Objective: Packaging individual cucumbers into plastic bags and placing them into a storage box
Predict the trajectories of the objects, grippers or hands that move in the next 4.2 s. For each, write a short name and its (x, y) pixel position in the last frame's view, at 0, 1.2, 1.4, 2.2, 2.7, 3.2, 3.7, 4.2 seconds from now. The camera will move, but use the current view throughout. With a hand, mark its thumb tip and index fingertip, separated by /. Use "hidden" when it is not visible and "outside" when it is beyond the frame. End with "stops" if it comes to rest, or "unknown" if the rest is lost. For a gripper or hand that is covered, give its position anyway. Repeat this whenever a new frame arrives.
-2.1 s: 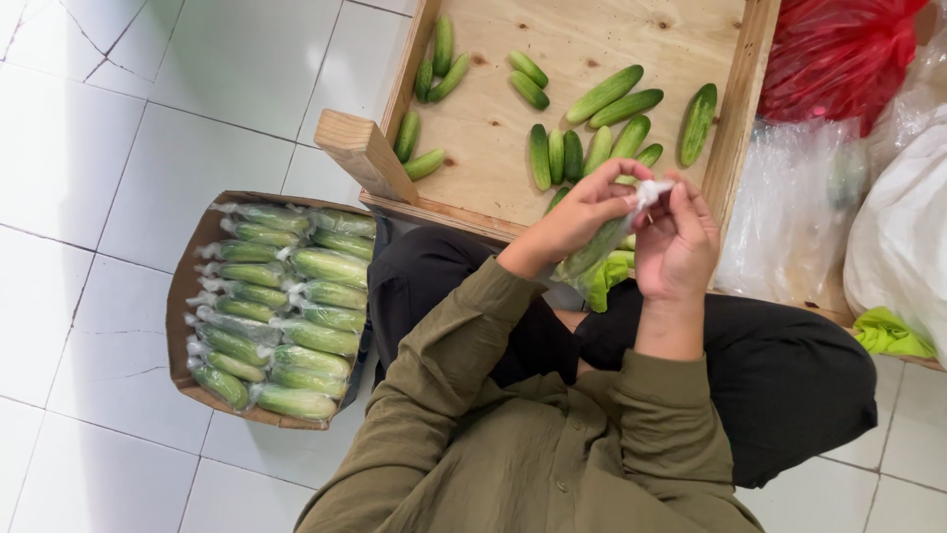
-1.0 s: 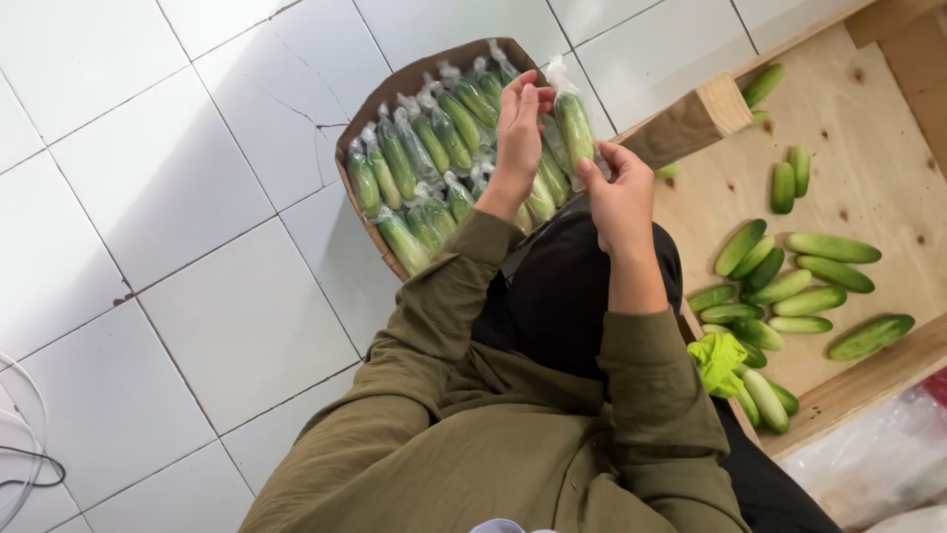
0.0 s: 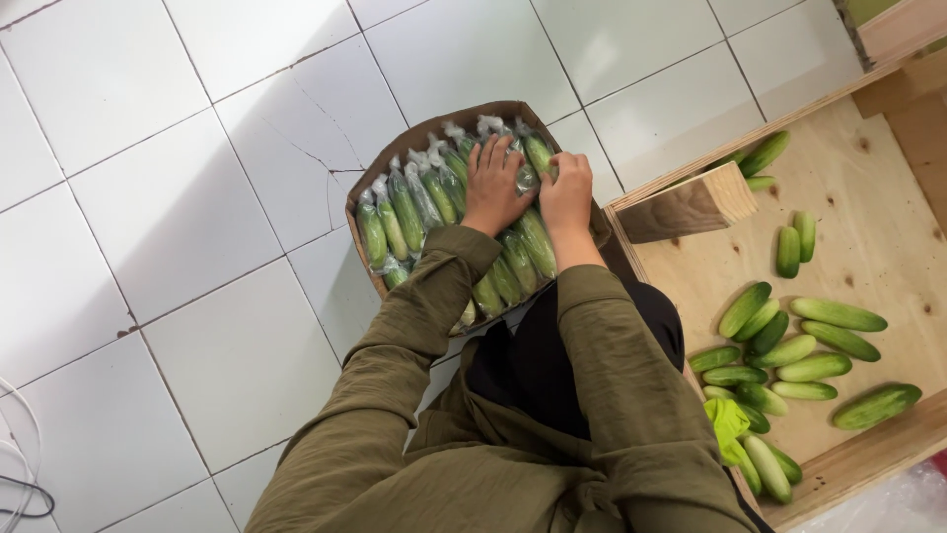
lime green cloth: (725, 426) (725, 426) (702, 434) (678, 400) (733, 438) (804, 458) (791, 440) (819, 444)
green cucumber: (715, 358) (715, 358) (715, 358) (705, 354) hidden hidden hidden (822, 447)
left hand: (534, 191)/(520, 166) (589, 212)/(614, 209) (755, 320)/(779, 336) (703, 372)/(692, 351) (784, 408)/(766, 380) (799, 447)/(812, 451) (819, 455)/(825, 447) (844, 450)/(825, 446)
right hand: (545, 175)/(553, 161) (766, 353)/(766, 340) (762, 427)/(766, 417) (686, 426)/(707, 412) (773, 471)/(782, 468) (822, 514)/(858, 489) (862, 473)/(838, 468) (834, 479)/(897, 488)

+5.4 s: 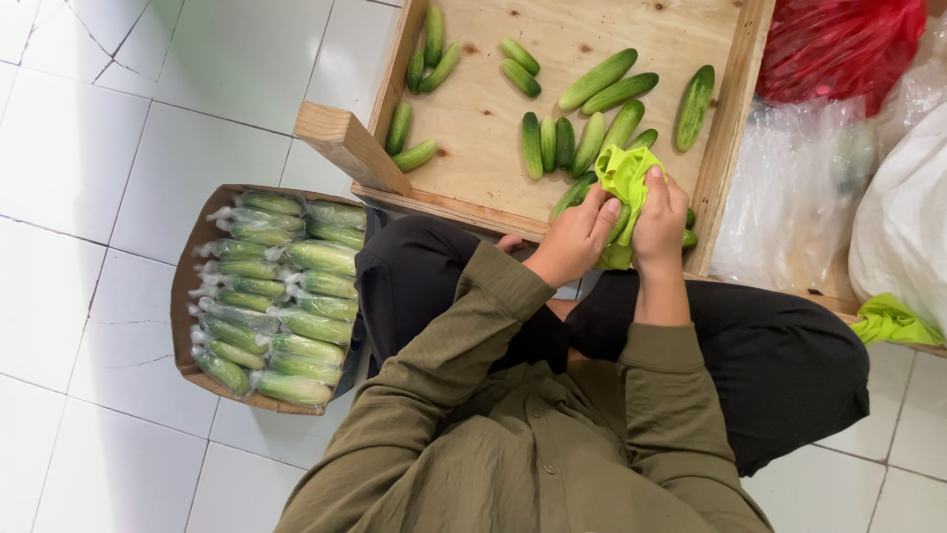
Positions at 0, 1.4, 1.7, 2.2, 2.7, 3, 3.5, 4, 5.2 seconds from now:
lime green cloth: (624, 190) (651, 204) (606, 198) (632, 208) (603, 203) (611, 204) (580, 199) (630, 211) (583, 214)
green cucumber: (614, 218) (610, 199) (597, 184) (596, 187) (596, 190) (588, 186) (576, 181) (607, 232) (587, 193)
left hand: (616, 202)/(615, 200) (630, 203)/(604, 172) (591, 167)/(609, 154) (633, 201)/(648, 190) (591, 167)/(602, 161) (601, 172)/(613, 178) (564, 159)/(578, 153) (628, 199)/(628, 187) (583, 167)/(595, 164)
right hand: (653, 165)/(636, 194) (684, 165)/(667, 177) (604, 202)/(630, 171) (662, 166)/(644, 194) (592, 213)/(633, 174) (609, 190)/(643, 167) (573, 212)/(607, 169) (645, 159)/(633, 188) (576, 224)/(611, 185)

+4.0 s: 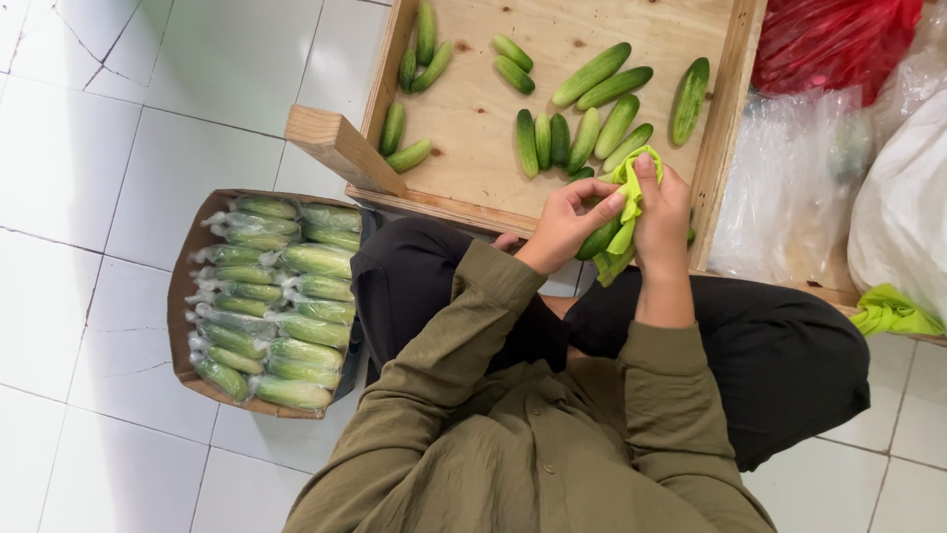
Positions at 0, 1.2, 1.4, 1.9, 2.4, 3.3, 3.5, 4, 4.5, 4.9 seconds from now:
lime green cloth: (627, 209) (579, 214) (606, 204) (628, 196) (598, 202) (585, 222) (593, 201) (607, 189) (607, 197) (645, 192)
green cucumber: (604, 231) (583, 191) (588, 199) (602, 220) (592, 208) (577, 191) (580, 200) (588, 223) (585, 225) (594, 206)
left hand: (624, 197)/(625, 185) (578, 165)/(590, 162) (602, 175)/(613, 179) (615, 180)/(622, 182) (593, 170)/(602, 181) (561, 168)/(575, 153) (577, 174)/(588, 174) (593, 174)/(602, 167) (592, 173)/(603, 185) (595, 172)/(610, 173)
right hand: (641, 156)/(629, 185) (572, 224)/(607, 184) (593, 198)/(635, 172) (648, 151)/(634, 167) (592, 190)/(634, 163) (587, 207)/(602, 180) (578, 200)/(617, 170) (615, 164)/(595, 189) (614, 167)/(615, 177) (681, 161)/(644, 179)

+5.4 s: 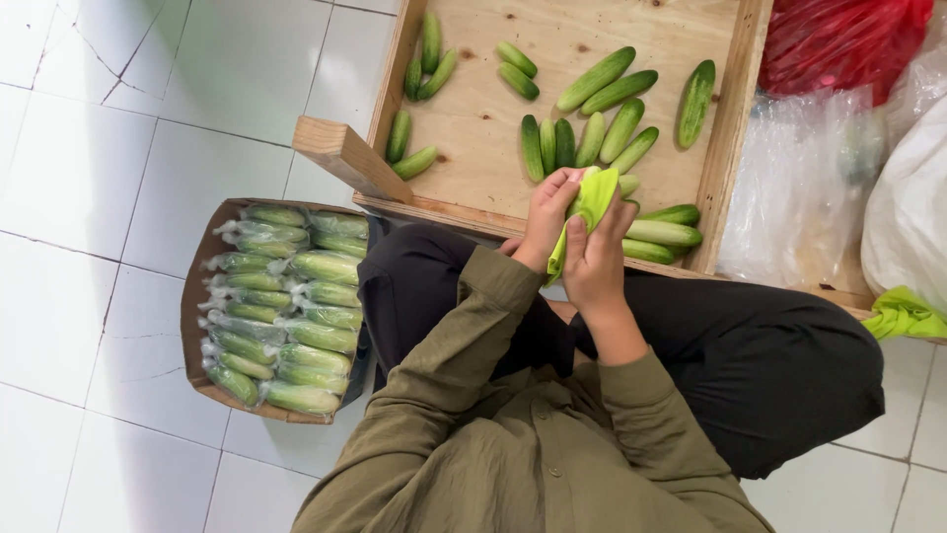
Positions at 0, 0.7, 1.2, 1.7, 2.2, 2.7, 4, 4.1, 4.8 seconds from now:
lime green cloth: (586, 209) (574, 221) (620, 190) (572, 219) (605, 186) (587, 212) (597, 193) (599, 196) (625, 202)
green cucumber: (583, 197) (572, 191) (596, 234) (569, 186) (574, 187) (579, 189) hidden hidden (598, 239)
left hand: (575, 173)/(587, 172) (561, 162)/(564, 158) (616, 187)/(617, 194) (553, 162)/(562, 168) (590, 174)/(598, 192) (567, 160)/(577, 154) (583, 176)/(590, 187) (582, 176)/(590, 186) (621, 193)/(622, 198)
right hand: (576, 215)/(613, 176) (568, 223)/(600, 187) (633, 167)/(645, 144) (565, 228)/(591, 192) (622, 172)/(647, 139) (579, 232)/(599, 196) (600, 192)/(632, 155) (600, 195)/(633, 158) (641, 176)/(632, 179)

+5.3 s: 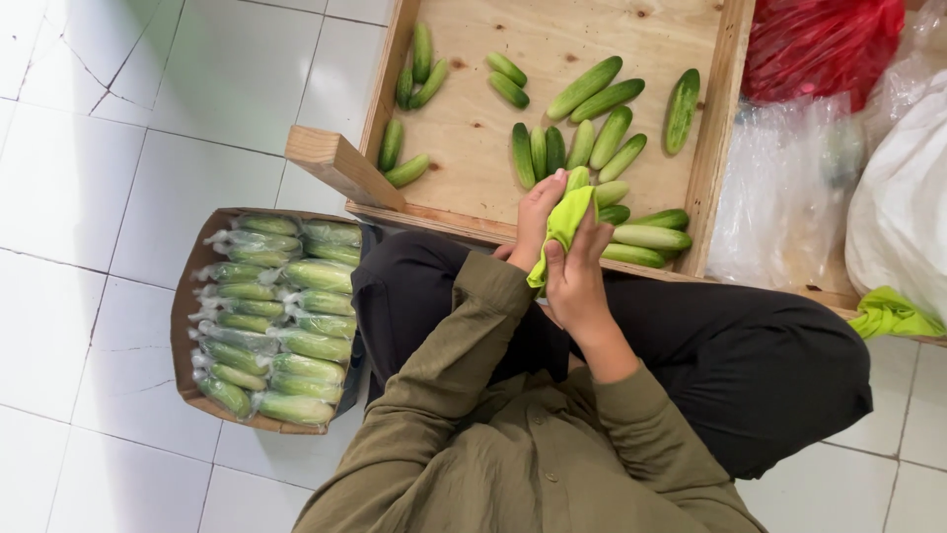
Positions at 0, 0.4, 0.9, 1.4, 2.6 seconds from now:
lime green cloth: (564, 224) (598, 184) (587, 211) (564, 252) (602, 256)
green cucumber: (574, 194) (576, 232) (567, 220) (558, 209) (739, 296)
left hand: (565, 175)/(569, 171) (584, 180)/(594, 188) (579, 180)/(585, 186) (549, 174)/(551, 180) (759, 227)/(755, 230)
right hand: (551, 236)/(591, 192) (607, 175)/(623, 149) (583, 208)/(614, 185) (561, 227)/(579, 209) (750, 279)/(745, 271)

